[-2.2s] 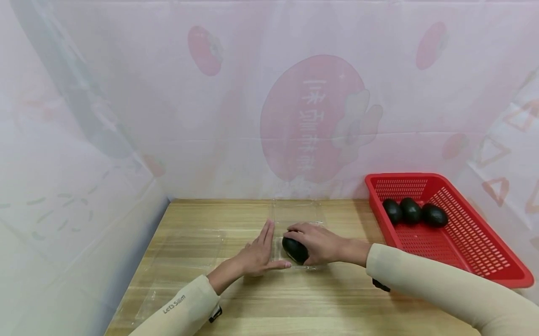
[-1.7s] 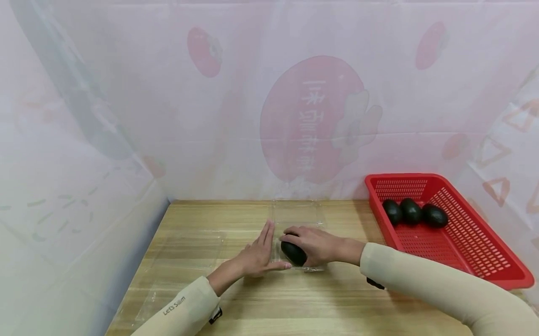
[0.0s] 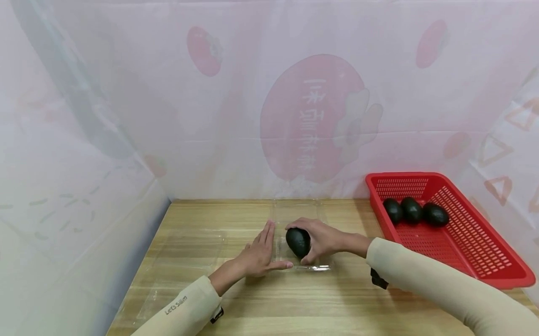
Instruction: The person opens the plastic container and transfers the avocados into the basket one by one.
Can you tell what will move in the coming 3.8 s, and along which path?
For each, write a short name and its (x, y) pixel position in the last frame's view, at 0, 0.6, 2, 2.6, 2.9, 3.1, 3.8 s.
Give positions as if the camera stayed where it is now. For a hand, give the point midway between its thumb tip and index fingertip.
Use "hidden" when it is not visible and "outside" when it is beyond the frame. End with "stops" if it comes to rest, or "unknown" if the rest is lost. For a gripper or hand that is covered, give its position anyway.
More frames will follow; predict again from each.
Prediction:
dark green avocado: (298, 242) (301, 236) (317, 227) (331, 221) (337, 219) (342, 218) hidden
right hand: (286, 245) (288, 239) (303, 230) (316, 225) (322, 223) (327, 221) unknown

